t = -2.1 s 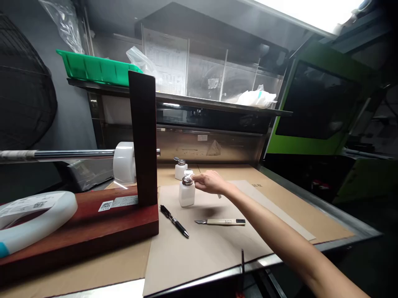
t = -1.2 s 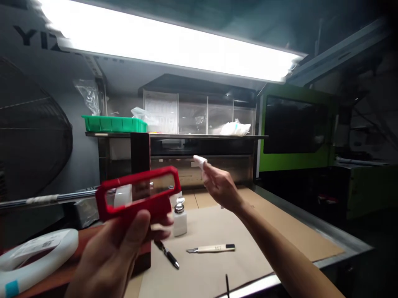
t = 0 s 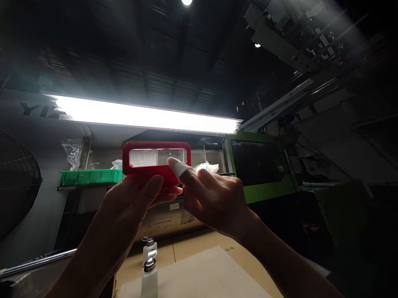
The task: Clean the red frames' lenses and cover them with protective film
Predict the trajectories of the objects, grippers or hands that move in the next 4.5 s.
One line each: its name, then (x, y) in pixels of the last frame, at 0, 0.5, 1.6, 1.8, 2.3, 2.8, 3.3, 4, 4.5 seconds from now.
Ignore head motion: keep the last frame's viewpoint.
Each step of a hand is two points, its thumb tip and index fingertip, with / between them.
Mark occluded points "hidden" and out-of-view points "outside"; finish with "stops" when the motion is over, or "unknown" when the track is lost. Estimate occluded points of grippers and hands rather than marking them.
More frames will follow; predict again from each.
red frame with clear lens: (156, 164) (154, 166) (155, 171) (154, 172) (156, 172) (157, 176) (160, 178) (162, 180) (158, 179)
white wiping cloth: (178, 168) (176, 169) (171, 170) (183, 154) (163, 177) (164, 177) (174, 158) (166, 157) (168, 152)
left hand: (165, 177)/(169, 177) (163, 178)/(165, 180) (162, 182)/(167, 183) (162, 184)/(167, 184) (163, 186)/(169, 188) (163, 189)/(169, 190) (167, 190)/(172, 190) (168, 193)/(173, 192) (166, 192)/(171, 193)
right hand: (190, 181)/(173, 163) (186, 182)/(172, 165) (180, 178)/(167, 170) (190, 166)/(177, 152) (170, 187)/(161, 177) (173, 188)/(164, 177) (181, 169)/(169, 156) (173, 168)/(165, 156) (174, 163)/(163, 150)

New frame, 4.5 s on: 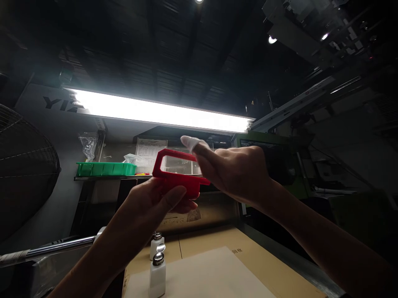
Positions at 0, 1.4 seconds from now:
red frame with clear lens: (179, 172) (166, 156)
white wiping cloth: (191, 143) (190, 161)
left hand: (188, 186)/(192, 188) (174, 168)/(179, 167)
right hand: (198, 155)/(185, 142) (201, 169)/(181, 153)

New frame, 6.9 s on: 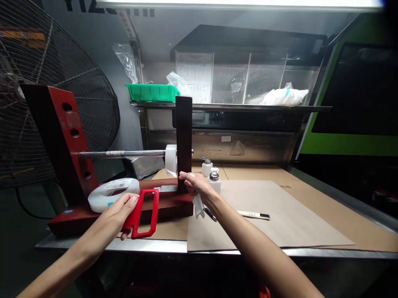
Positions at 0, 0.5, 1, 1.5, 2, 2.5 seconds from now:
red frame with clear lens: (142, 214) (151, 200) (162, 196) (172, 191) stops
white wiping cloth: (198, 204) (191, 203) (198, 227) (203, 228) stops
piece of clear protective film: (172, 170) (171, 172) (172, 188) (174, 191) stops
left hand: (142, 195)/(139, 208) (148, 183)/(145, 197) unknown
right hand: (180, 172)/(182, 178) (173, 178)/(178, 180) (174, 203)/(179, 205) (180, 204)/(183, 207) stops

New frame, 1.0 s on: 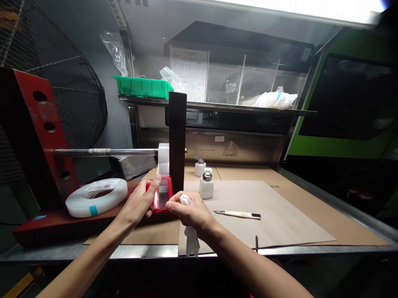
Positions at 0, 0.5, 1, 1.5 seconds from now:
red frame with clear lens: (152, 198) (163, 194) stops
white wiping cloth: (190, 232) (196, 232) stops

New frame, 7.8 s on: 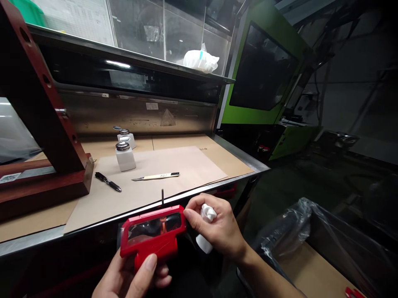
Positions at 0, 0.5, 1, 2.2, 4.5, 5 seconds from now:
red frame with clear lens: (153, 237) (141, 237) (89, 205) outside hidden hidden
white wiping cloth: (206, 228) (173, 281) (120, 261) hidden hidden hidden
piece of clear protective film: (153, 228) (141, 232) (91, 197) hidden hidden hidden
right hand: (185, 214)/(187, 218) (152, 264)/(151, 264) (98, 241)/(101, 232) unknown

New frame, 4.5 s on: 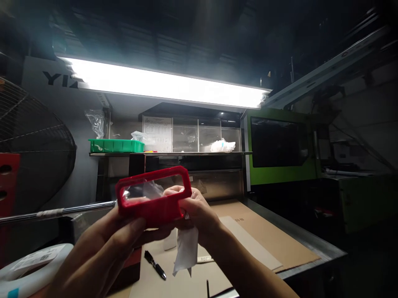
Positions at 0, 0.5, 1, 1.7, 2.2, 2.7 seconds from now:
red frame with clear lens: (154, 197) (172, 124) (175, 126) (177, 129) (176, 128) (170, 137)
white wiping cloth: (186, 248) (194, 189) (192, 187) (201, 187) (207, 183) (202, 180)
piece of clear protective film: (152, 190) (170, 115) (173, 117) (176, 120) (175, 121) (169, 129)
right hand: (165, 200)/(175, 206) (186, 138)/(196, 156) (185, 141)/(196, 152) (182, 148)/(198, 160) (194, 138)/(193, 153) (179, 149)/(182, 157)

